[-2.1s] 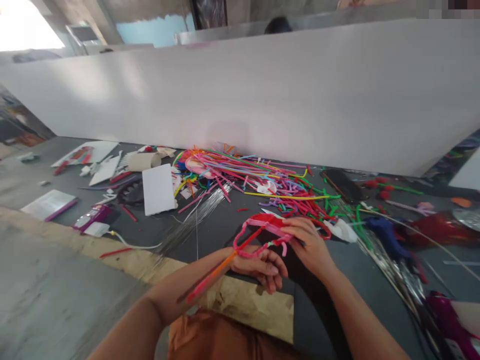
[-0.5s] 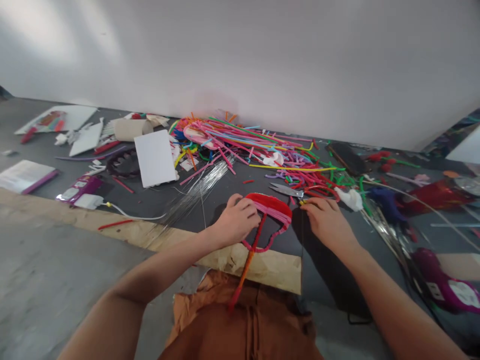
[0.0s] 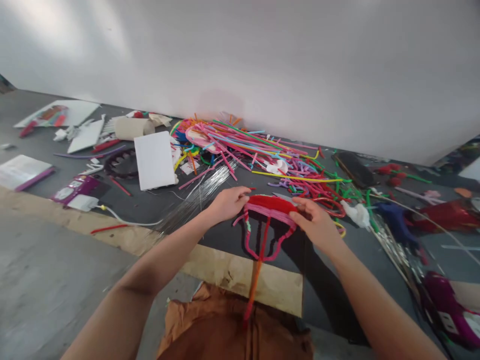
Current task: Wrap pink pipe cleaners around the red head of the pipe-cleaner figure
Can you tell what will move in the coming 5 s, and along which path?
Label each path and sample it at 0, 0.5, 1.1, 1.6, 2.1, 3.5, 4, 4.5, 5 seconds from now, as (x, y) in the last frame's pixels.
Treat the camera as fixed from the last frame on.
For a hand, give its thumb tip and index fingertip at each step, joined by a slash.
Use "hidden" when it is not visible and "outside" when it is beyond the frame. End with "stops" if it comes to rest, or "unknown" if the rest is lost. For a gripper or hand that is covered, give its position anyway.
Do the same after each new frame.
red and pink pipe-cleaner figure: (266, 226) (279, 211) (276, 199) (266, 184) (268, 185) (272, 200) (273, 200) (274, 200) (276, 198)
left hand: (248, 199)/(252, 195) (260, 206)/(256, 210) (254, 195)/(253, 199) (244, 186)/(244, 188) (241, 183)/(244, 186) (245, 187)/(246, 196) (248, 191)/(247, 197) (253, 197)/(250, 201) (253, 197)/(253, 199)

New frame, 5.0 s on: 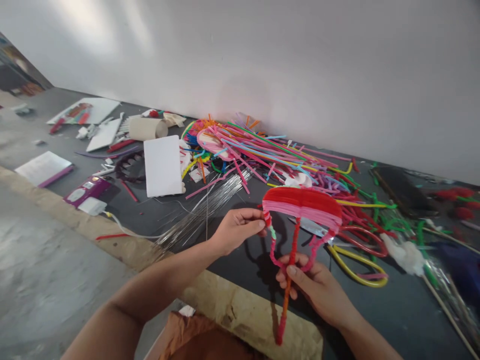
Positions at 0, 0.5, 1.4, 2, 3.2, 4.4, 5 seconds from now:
red and pink pipe-cleaner figure: (298, 226) (293, 231) (291, 229) (288, 223) (283, 222) (279, 227) (292, 217)
left hand: (268, 223)/(268, 223) (267, 218)/(266, 226) (266, 216)/(267, 221) (266, 214)/(265, 219) (273, 226)/(266, 228) (268, 220)/(264, 219) (270, 225)/(265, 218)
right hand: (287, 264)/(278, 262) (277, 275)/(268, 273) (278, 269)/(270, 266) (287, 261)/(277, 255) (278, 240)/(274, 239) (295, 255)/(295, 273) (285, 261)/(284, 263)

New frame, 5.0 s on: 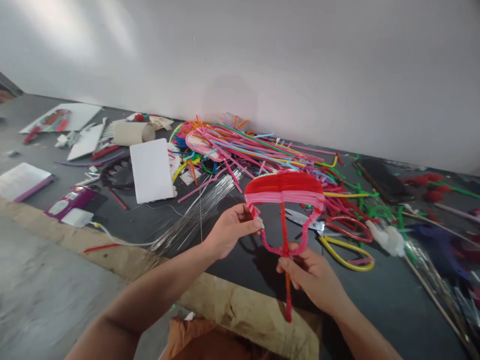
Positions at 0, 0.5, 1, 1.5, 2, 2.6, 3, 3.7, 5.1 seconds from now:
red and pink pipe-cleaner figure: (283, 213) (281, 214) (281, 214) (280, 215) (278, 215) (284, 213) (280, 214) (279, 214) (271, 213)
left hand: (263, 222)/(258, 215) (262, 225)/(263, 215) (263, 223)/(261, 218) (263, 223)/(262, 217) (262, 224)/(259, 222) (257, 218)/(256, 216) stops
right hand: (280, 256)/(279, 258) (286, 254)/(284, 256) (282, 255)/(282, 258) (285, 260)/(281, 260) (282, 256)/(279, 266) (280, 260)/(277, 272) (278, 263)/(275, 274) (277, 259)/(274, 267) (296, 240)/(295, 229)

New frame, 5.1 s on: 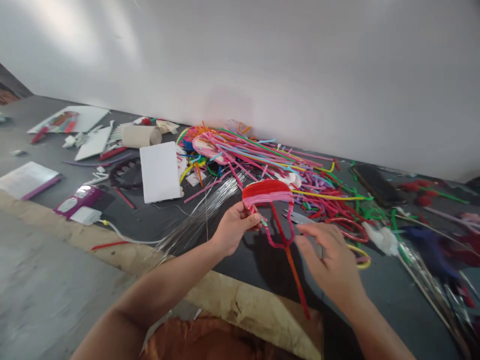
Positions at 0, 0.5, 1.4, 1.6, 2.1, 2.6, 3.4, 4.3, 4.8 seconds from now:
red and pink pipe-cleaner figure: (275, 212) (271, 207) (268, 221) (268, 221) (267, 221) (267, 215) (258, 215) (258, 212) (260, 216)
pink pipe cleaner: hidden hidden hidden hidden hidden hidden (301, 166) (309, 153) (364, 171)
left hand: (263, 215)/(255, 215) (264, 218)/(257, 217) (267, 223)/(260, 226) (267, 223)/(259, 227) (267, 222)/(260, 226) (268, 224)/(263, 226) (249, 202)/(247, 199) (252, 212)/(247, 199) (256, 226)/(257, 206)
right hand: (298, 237)/(297, 227) (269, 236)/(263, 226) (265, 229)/(266, 239) (265, 230)/(268, 240) (263, 235)/(264, 240) (267, 231)/(269, 242) (307, 169)/(300, 167) (322, 160)/(318, 160) (398, 206)/(386, 200)

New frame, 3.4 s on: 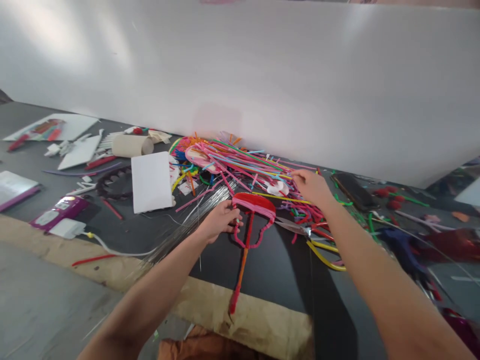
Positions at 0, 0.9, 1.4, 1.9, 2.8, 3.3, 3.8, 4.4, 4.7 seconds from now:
red and pink pipe-cleaner figure: (251, 222) (250, 219) (252, 223) (257, 241) (266, 260) (263, 235) (215, 211) (200, 220) (225, 235)
pink pipe cleaner: (289, 175) (296, 163) (343, 180) (335, 188) (320, 202) (326, 204) (266, 212) (240, 218) (272, 204)
scissors with yellow and red handles: (308, 233) (308, 233) (308, 233) (307, 228) (306, 218) stops
left hand: (242, 210)/(240, 207) (244, 220)/(239, 207) (249, 233)/(249, 214) (263, 314)/(263, 263) (253, 286)/(257, 257) (249, 225)/(257, 213) (239, 222)/(236, 210) (224, 221)/(220, 208) (230, 233)/(232, 232)
right hand: (294, 177)/(288, 176) (308, 170)/(304, 169) (374, 211)/(364, 205) unknown

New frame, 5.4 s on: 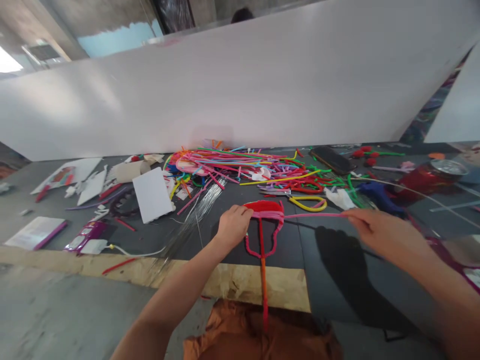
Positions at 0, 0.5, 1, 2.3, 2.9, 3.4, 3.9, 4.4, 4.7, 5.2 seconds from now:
pink pipe cleaner: (311, 215) (318, 211) (306, 233) (259, 225) (264, 216) (271, 211) (268, 212) (268, 210) (268, 208) (263, 206)
left hand: (248, 216)/(251, 215) (252, 225)/(254, 224) (255, 227)/(259, 223) (230, 201)/(228, 197) (243, 214)/(248, 214) (249, 216)/(253, 213) (250, 205)/(252, 209) (256, 210)/(260, 212) stops
right hand: (352, 218)/(341, 217) (374, 220)/(358, 214) (320, 233)/(311, 236) (280, 237)/(277, 231) (291, 211)/(290, 213) (282, 210)/(279, 211) (279, 207)/(279, 211) (275, 209)/(272, 209) (271, 207)/(269, 209) (266, 207)/(267, 211)

